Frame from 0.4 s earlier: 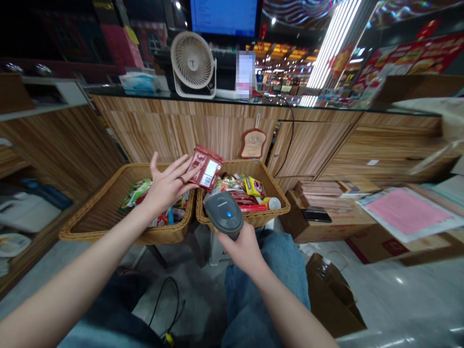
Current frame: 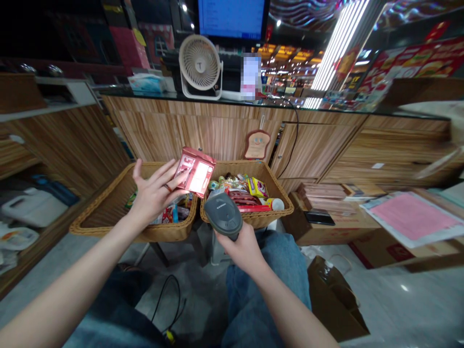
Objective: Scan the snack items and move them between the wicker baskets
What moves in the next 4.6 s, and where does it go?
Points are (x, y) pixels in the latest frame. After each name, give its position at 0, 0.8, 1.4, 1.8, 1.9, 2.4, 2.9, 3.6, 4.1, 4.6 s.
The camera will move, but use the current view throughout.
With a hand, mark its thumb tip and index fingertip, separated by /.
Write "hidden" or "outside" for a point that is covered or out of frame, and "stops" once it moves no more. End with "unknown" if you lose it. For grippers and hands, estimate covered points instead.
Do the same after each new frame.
dark red snack packet: (194, 172) (137, 208) stops
yellow and blue bunny-shaped candy pack: hidden (220, 183) (220, 183) (227, 180) (227, 180) (215, 182) (210, 185) (203, 180) (187, 177) (191, 182)
left hand: (184, 189)/(191, 172) (146, 189)/(136, 172) (220, 185)/(224, 170) (224, 180)/(222, 179) (224, 177)/(222, 177) (204, 189)/(207, 188) (203, 195)/(201, 189) (191, 191)/(192, 180) (182, 188)/(178, 176) (181, 195)/(179, 185)

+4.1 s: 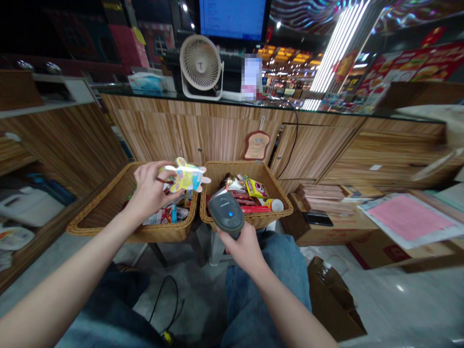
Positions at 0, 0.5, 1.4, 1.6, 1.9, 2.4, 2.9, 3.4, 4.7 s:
gray barcode scanner: (226, 212) (224, 215) (216, 223) (219, 223) (218, 222) (218, 222) (218, 220) (222, 216) (217, 220)
yellow and blue bunny-shaped candy pack: (188, 177) (192, 183) (176, 178) (176, 178) (176, 178) hidden hidden hidden hidden
small white and red chocolate box: hidden hidden hidden hidden (222, 189) (215, 178) (199, 193) (193, 189) (148, 206)
left hand: (182, 188)/(178, 176) (181, 196)/(179, 185) (225, 194)/(226, 177) (225, 200)/(226, 186) (221, 195)/(221, 193) (209, 179)/(203, 175) (192, 206)/(195, 199) (192, 204)/(186, 179) (191, 193)/(183, 173)
right hand: (219, 229)/(222, 233) (218, 231)/(219, 233) (215, 243)/(217, 237) (217, 241)/(219, 237) (216, 242)/(217, 236) (215, 242)/(218, 239) (214, 239)/(214, 236) (217, 232)/(218, 233) (215, 239)/(214, 236)

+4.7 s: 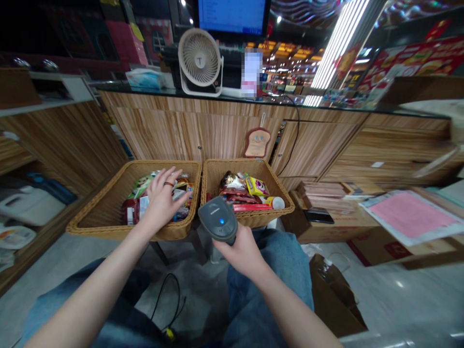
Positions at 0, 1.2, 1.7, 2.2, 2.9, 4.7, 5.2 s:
gray barcode scanner: (218, 218) (221, 217) (227, 211) (226, 211) (225, 215) (233, 208) (230, 209)
dark red snack packet: (233, 193) (237, 194) (206, 181) (196, 183) (177, 196) stops
brown and white snack pack with yellow end: (233, 181) (233, 181) (233, 181) (233, 181) (233, 181) (191, 180) (171, 173)
left hand: (191, 191)/(183, 171) (235, 202)/(235, 184) (201, 195)/(206, 172) (189, 197)/(195, 174) (221, 186)/(228, 167) (177, 179)/(171, 166) (168, 175)/(150, 170)
right hand: (215, 237)/(215, 234) (218, 235)/(220, 234) (219, 229)/(221, 227) (220, 228)/(221, 229) (220, 232)/(220, 228) (224, 221)/(224, 228) (222, 223)/(225, 230)

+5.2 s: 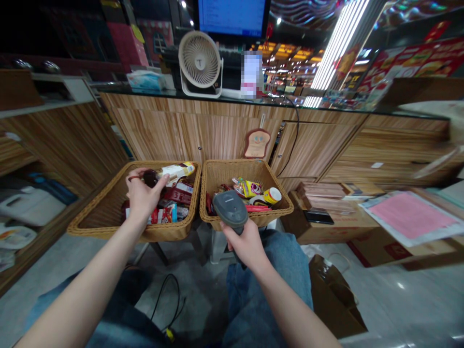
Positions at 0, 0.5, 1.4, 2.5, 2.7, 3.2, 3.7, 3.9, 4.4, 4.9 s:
gray barcode scanner: (230, 210) (228, 212) (235, 210) (231, 212) (223, 216) (214, 224) (217, 222) stops
brown and white snack pack with yellow end: (171, 174) (176, 185) stops
brown and white snack pack with yellow end: (264, 198) (264, 198) (262, 181) (200, 191) (196, 189) (193, 185) (154, 173) (127, 190) (123, 197) (123, 197)
left hand: (168, 176)/(151, 170) (204, 184)/(198, 166) (267, 185)/(260, 176) (185, 210)/(180, 190) (181, 208)/(179, 194) (177, 203)/(179, 193) (149, 194)/(126, 180) (149, 194)/(124, 179) (221, 190)/(220, 174) (230, 189)/(229, 185)
right hand: (222, 223)/(225, 230) (220, 228)/(224, 231) (225, 227)/(230, 233) (222, 228)/(226, 235) (217, 234)/(219, 237) (211, 246)/(209, 241) (212, 242)/(214, 242) (212, 242)/(211, 240) (214, 243)/(212, 236) (215, 242)/(213, 236)

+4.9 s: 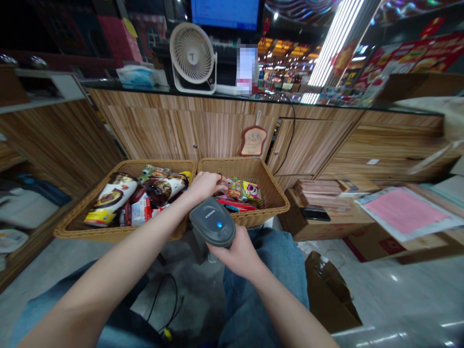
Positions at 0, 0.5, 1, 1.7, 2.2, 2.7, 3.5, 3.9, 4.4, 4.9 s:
yellow and blue bunny-shaped candy pack: (225, 185) (193, 191) (191, 190) (184, 181) (180, 181) (160, 192) (131, 209) stops
flat red snack box: (236, 204) (236, 204) (236, 204) (236, 204) (236, 204) (236, 204) (236, 204) (240, 194) (241, 194) (243, 193)
left hand: (225, 188)/(225, 184) (179, 204)/(182, 197) (188, 211)/(176, 200) (183, 201)/(172, 190) (180, 201)/(167, 190) unknown

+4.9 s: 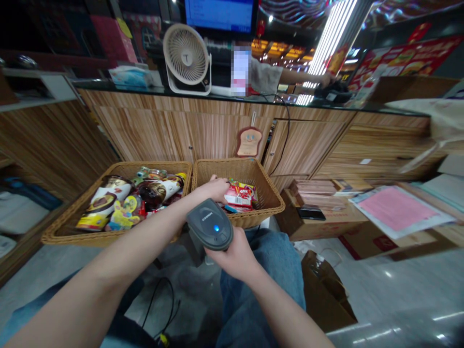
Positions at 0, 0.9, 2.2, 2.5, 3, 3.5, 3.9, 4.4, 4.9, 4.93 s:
gray barcode scanner: (210, 224) (214, 215) (220, 222) (219, 221) (215, 220) (217, 219) (216, 220) (214, 218) stops
flat red snack box: (239, 194) (184, 175) (142, 179) (142, 179) (142, 179) (142, 179) (142, 179) (142, 179) hidden hidden
yellow box with pink bear: (245, 192) (245, 192) (245, 192) (247, 187) (197, 191) (183, 188) (189, 197) (175, 184) (143, 171) (137, 168)
left hand: (227, 204)/(229, 191) (171, 191)/(169, 161) (240, 205)/(246, 189) (241, 197)/(237, 184) (196, 203)/(194, 176) (176, 204)/(183, 178) (182, 202)/(184, 186) (164, 194)/(167, 181) (140, 183)/(133, 168) (135, 180)/(126, 166)
right hand: (206, 245)/(208, 242) (207, 233)/(210, 237) (212, 240)/(219, 241) (212, 240)/(216, 240) (208, 240)/(210, 238) (209, 238)/(209, 237) (207, 237)/(210, 238) (206, 237)/(211, 242) stops

